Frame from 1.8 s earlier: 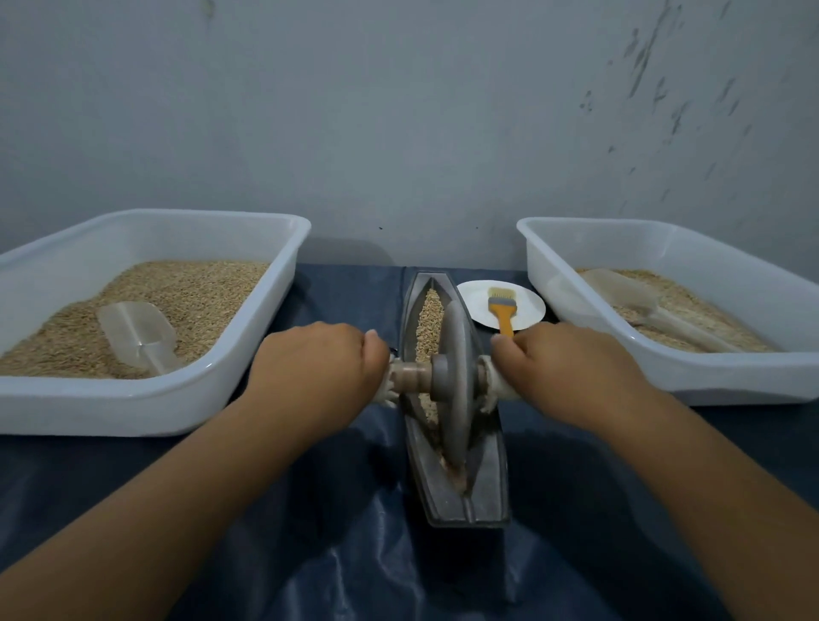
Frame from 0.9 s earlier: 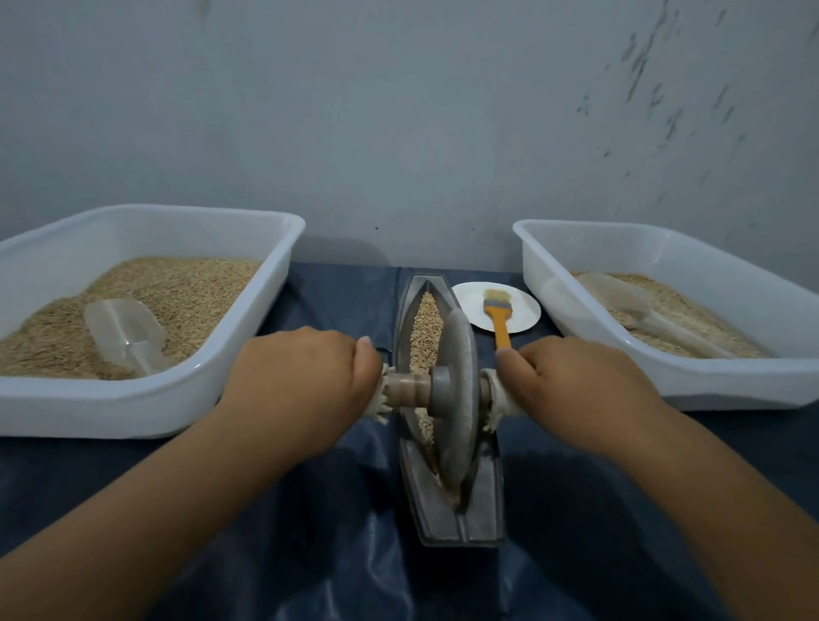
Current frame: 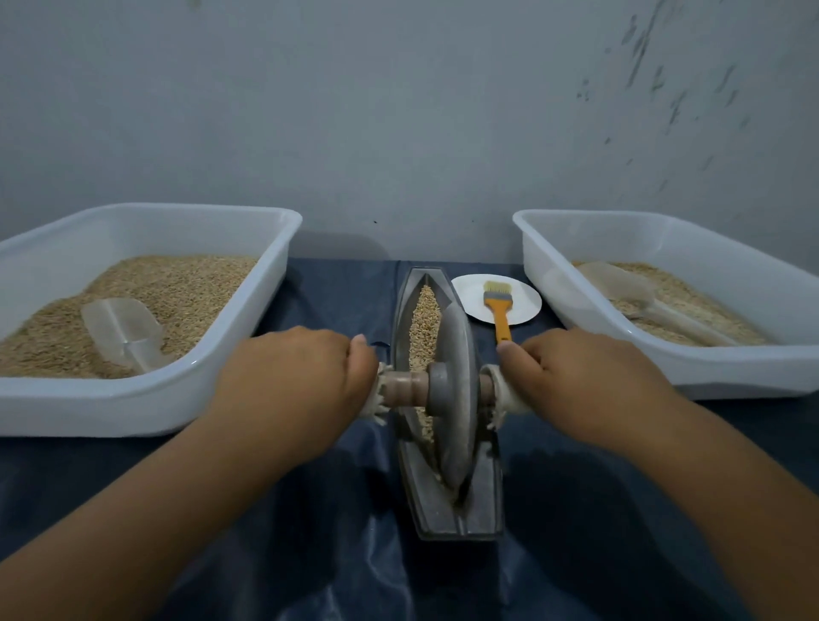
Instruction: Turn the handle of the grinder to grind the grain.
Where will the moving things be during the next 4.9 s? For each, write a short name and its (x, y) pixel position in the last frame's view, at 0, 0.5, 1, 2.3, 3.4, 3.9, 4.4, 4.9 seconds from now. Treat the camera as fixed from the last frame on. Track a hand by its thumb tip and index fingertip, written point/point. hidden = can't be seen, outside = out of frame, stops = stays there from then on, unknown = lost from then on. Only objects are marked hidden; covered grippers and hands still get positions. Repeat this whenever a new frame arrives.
metal grinding wheel with wooden handles: (453, 389) (434, 318) (450, 394) (439, 308) (436, 319) (443, 352) (439, 362) (442, 323)
left hand: (354, 361)/(353, 346) (346, 314)/(353, 278) (344, 376)/(344, 358) (348, 299)/(361, 262) (342, 314)/(356, 270) (360, 319)/(344, 325) (349, 348)/(342, 329) (349, 315)/(363, 272)
right hand: (503, 339)/(546, 391) (479, 273)/(492, 314) (495, 339)/(548, 388) (482, 270)/(498, 309) (499, 288)/(506, 307) (496, 308)/(517, 357) (492, 313)/(518, 356) (495, 288)/(503, 329)

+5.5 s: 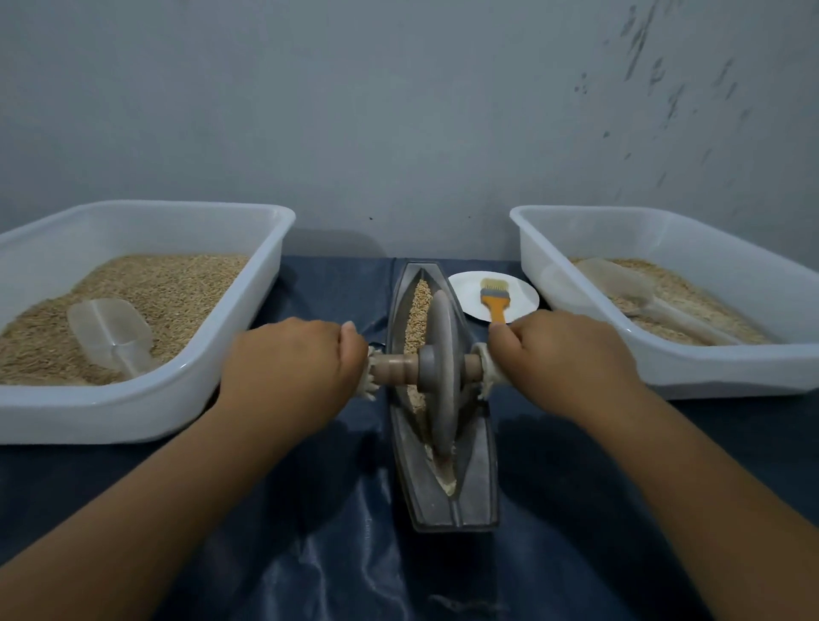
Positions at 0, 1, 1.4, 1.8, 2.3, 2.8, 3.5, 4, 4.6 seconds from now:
metal grinding wheel with wooden handles: (440, 369) (432, 330) (439, 368) (437, 343) (450, 378) (429, 316) (434, 330) (447, 380) (439, 340)
left hand: (354, 331)/(330, 350) (329, 328)/(339, 287) (327, 358)/(329, 332) (330, 333)/(344, 289) (338, 352)/(343, 324) (331, 315)/(339, 277) (328, 325)/(335, 294) (312, 380)/(318, 349) (334, 335)/(347, 285)
right hand: (496, 315)/(524, 366) (490, 284)/(504, 330) (495, 316)/(521, 364) (492, 293)/(506, 338) (505, 331)/(544, 387) (488, 273)/(502, 311) (490, 283)/(500, 329) (505, 330)/(542, 386) (496, 299)/(509, 344)

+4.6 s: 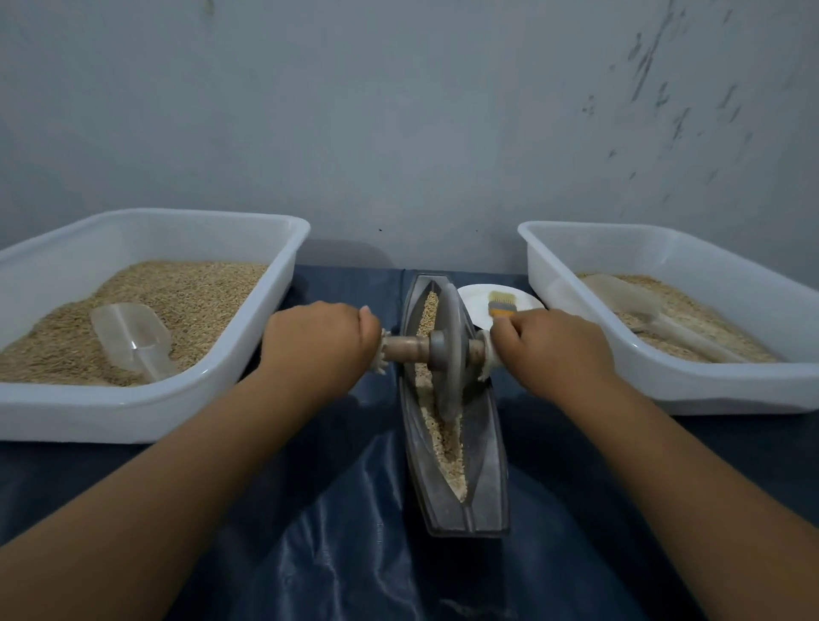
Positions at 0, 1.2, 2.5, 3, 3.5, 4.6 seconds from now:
metal grinding wheel with wooden handles: (449, 351) (451, 370) (455, 386) (440, 323) (459, 389) (443, 324)
left hand: (347, 344)/(361, 295) (348, 354)/(345, 334) (357, 361)/(340, 358) (347, 319)/(356, 278) (367, 335)/(336, 371) (372, 296)/(363, 291)
right hand: (505, 312)/(517, 357) (506, 325)/(527, 377) (510, 339)/(542, 390) (492, 282)/(504, 320) (511, 342)/(549, 393) (489, 284)/(503, 328)

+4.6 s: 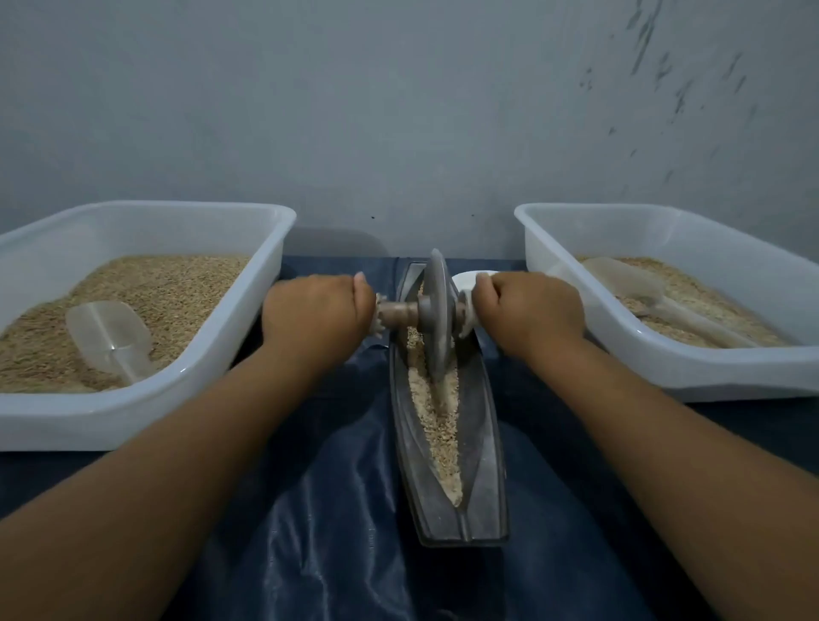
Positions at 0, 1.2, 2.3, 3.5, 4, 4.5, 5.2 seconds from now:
metal grinding wheel with wooden handles: (436, 314) (436, 299) (440, 304) (437, 341) (438, 329) (447, 326) (439, 305)
left hand: (360, 287)/(352, 281) (345, 285)/(351, 258) (350, 288)/(364, 257) (342, 338)/(349, 319) (354, 323)/(354, 297) (356, 313)/(369, 273) (356, 286)/(363, 266)
right hand: (485, 270)/(500, 317) (480, 255)/(496, 300) (486, 266)/(493, 307) (485, 295)/(503, 337) (485, 284)/(499, 327) (491, 291)/(501, 333) (478, 264)/(490, 308)

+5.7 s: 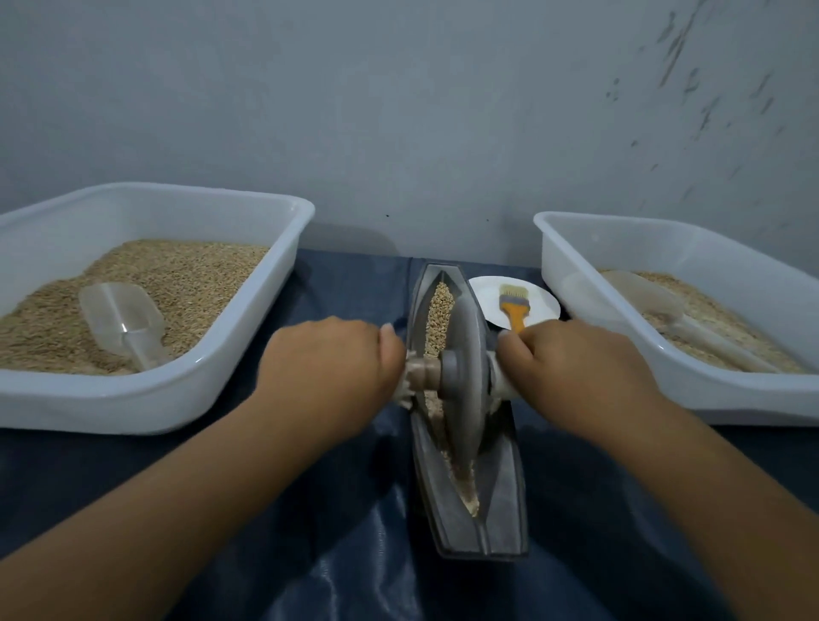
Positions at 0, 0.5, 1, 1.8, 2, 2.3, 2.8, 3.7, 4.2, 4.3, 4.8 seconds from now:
metal grinding wheel with wooden handles: (463, 371) (453, 304) (474, 388) (462, 342) (468, 381) (457, 342) (459, 326) (457, 335) (459, 346) (458, 373) (447, 305)
left hand: (396, 327)/(357, 361) (374, 279)/(367, 278) (384, 346)/(366, 356) (379, 321)/(380, 299) (400, 337)/(365, 369) (385, 301)/(371, 313) (366, 311)/(383, 283) (380, 300)/(383, 293) (397, 303)/(388, 311) (394, 327)/(369, 359) (372, 291)/(377, 270)
right hand: (515, 338)/(538, 378) (493, 268)/(505, 307) (512, 341)/(544, 389) (504, 315)/(518, 341) (520, 363)/(530, 348) (505, 295)/(516, 341) (508, 296)/(514, 330) (508, 301)/(514, 336) (506, 310)/(521, 349) (505, 325)/(530, 372) (486, 262)/(503, 303)

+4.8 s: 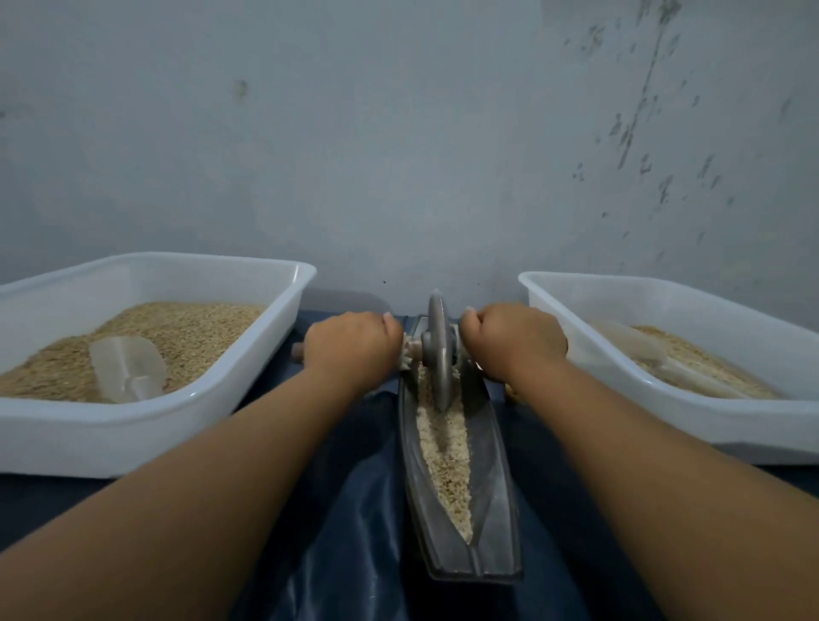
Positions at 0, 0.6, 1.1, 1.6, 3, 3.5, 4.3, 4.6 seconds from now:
metal grinding wheel with wooden handles: (439, 350) (459, 415) (448, 351) (464, 413) (448, 382) (444, 373) (442, 349) (447, 390)
left hand: (368, 338)/(373, 320) (361, 399)/(384, 373) (375, 334)/(386, 315) (402, 365)/(372, 398) (344, 374)/(363, 331) (351, 377)/(366, 331) (356, 340)/(357, 320) (348, 385)/(366, 335)
right hand: (473, 308)/(492, 347) (509, 376)/(526, 408) (483, 316)/(496, 356) (515, 374)/(538, 409) (508, 342)/(517, 366) (495, 349)/(519, 361) (499, 310)/(513, 348) (507, 353)/(532, 382)

